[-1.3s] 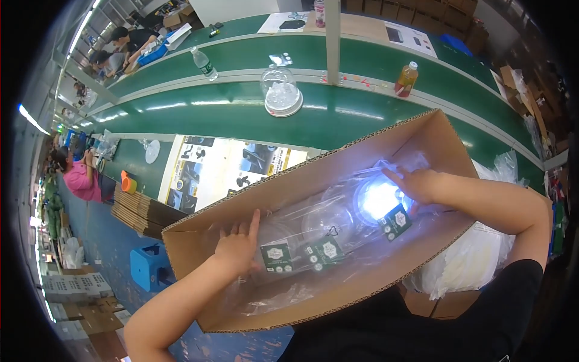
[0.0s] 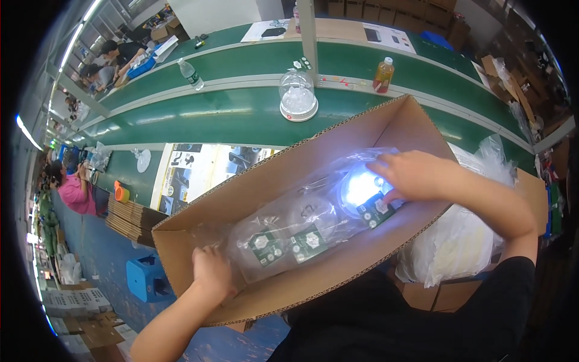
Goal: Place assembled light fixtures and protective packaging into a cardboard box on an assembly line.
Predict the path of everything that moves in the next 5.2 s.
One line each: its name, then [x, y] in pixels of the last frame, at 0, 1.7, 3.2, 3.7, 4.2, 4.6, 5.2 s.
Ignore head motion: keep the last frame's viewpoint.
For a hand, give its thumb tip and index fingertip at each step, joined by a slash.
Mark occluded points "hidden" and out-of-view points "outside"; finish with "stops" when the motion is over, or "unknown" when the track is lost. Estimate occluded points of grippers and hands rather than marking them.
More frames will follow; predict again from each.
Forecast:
open brown cardboard box: [303, 213] [532, 281] hidden hidden hidden [458, 296] [458, 296]
bagged set of dome lights, one lit: [308, 222] hidden hidden hidden hidden [455, 295] [455, 295]
clear dome light with green tag: [298, 95] [298, 95] [298, 95] [416, 101] [407, 127] [331, 191] [336, 203]
clear plastic bag: hidden [471, 132] [471, 132] [465, 138] [503, 156] [496, 187] [499, 175]
left hand: [238, 295]/[216, 259] [250, 256]/[253, 253] [363, 122]/[370, 106] [408, 98]/[411, 94] [381, 112]/[396, 106] [314, 178]/[325, 169] [319, 195]/[328, 186]

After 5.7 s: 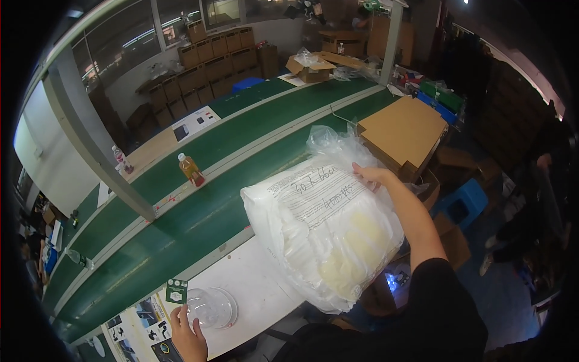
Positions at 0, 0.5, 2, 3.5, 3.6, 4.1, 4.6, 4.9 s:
left hand: [193, 320]/[184, 307] [203, 338]/[194, 326] [200, 351]/[195, 342] unknown
right hand: [350, 165]/[354, 176] [348, 168]/[356, 177] [349, 165]/[353, 169] outside outside unknown

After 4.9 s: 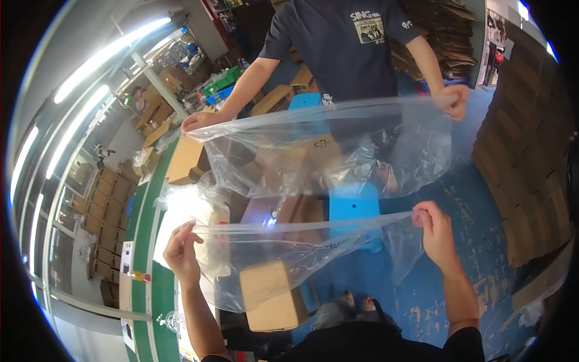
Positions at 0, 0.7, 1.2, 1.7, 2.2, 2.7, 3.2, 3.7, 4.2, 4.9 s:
clear plastic bag: [303, 253] [316, 181] [270, 177] [257, 193] [270, 172] [274, 162] [285, 154] [336, 147] [316, 144] [288, 243]
left hand: [193, 234]/[195, 223] [205, 160]/[200, 151] [223, 158]/[219, 143] [227, 196]/[242, 185] [227, 166]/[235, 143] [211, 157]/[213, 139] [194, 155]/[189, 135] [196, 143]/[187, 128] [202, 139]/[184, 132] [295, 267]/[289, 251]
right hand: [421, 211]/[417, 211] [443, 174]/[453, 173] [328, 218]/[325, 171] [300, 181]/[294, 172] [298, 183]/[305, 173] [346, 169]/[344, 168] [383, 173]/[380, 167] [439, 160]/[441, 157] [417, 151]/[420, 138] [320, 236]/[315, 228]

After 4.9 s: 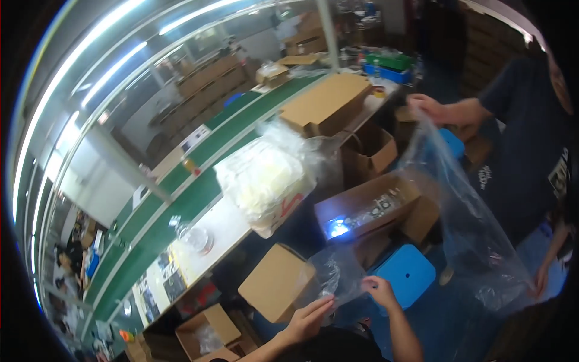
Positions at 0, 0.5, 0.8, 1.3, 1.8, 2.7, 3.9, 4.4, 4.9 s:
clear plastic bag: [335, 276] [291, 289] [273, 282] [283, 168] [284, 147] [294, 130] [289, 141] [279, 134] [279, 134]
left hand: [319, 310]/[329, 299] [281, 307]/[269, 287] [269, 289]/[272, 284] [268, 272]/[263, 267] [283, 315]/[275, 311] [305, 326]/[302, 326] [310, 331]/[308, 332] [339, 344]/[340, 344] [329, 361]/[331, 359]
right hand: [362, 287]/[365, 277] [310, 290]/[306, 297] [296, 286]/[295, 282] [295, 156]/[294, 149] [287, 144]/[286, 142] [300, 149]/[299, 151] [295, 157]/[296, 158] [288, 137]/[285, 136] [288, 275]/[288, 275]

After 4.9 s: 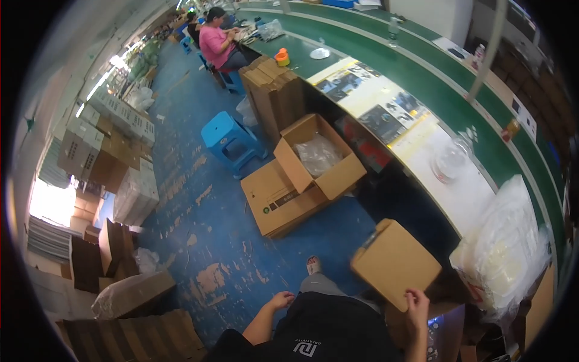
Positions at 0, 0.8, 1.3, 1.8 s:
left hand: [294, 296]/[295, 295] [257, 283]/[259, 283] [233, 249]/[235, 250] [232, 265]/[232, 264]
right hand: [409, 293]/[408, 291] [328, 215]/[329, 210] [266, 105]/[267, 98] [260, 111]/[265, 101]

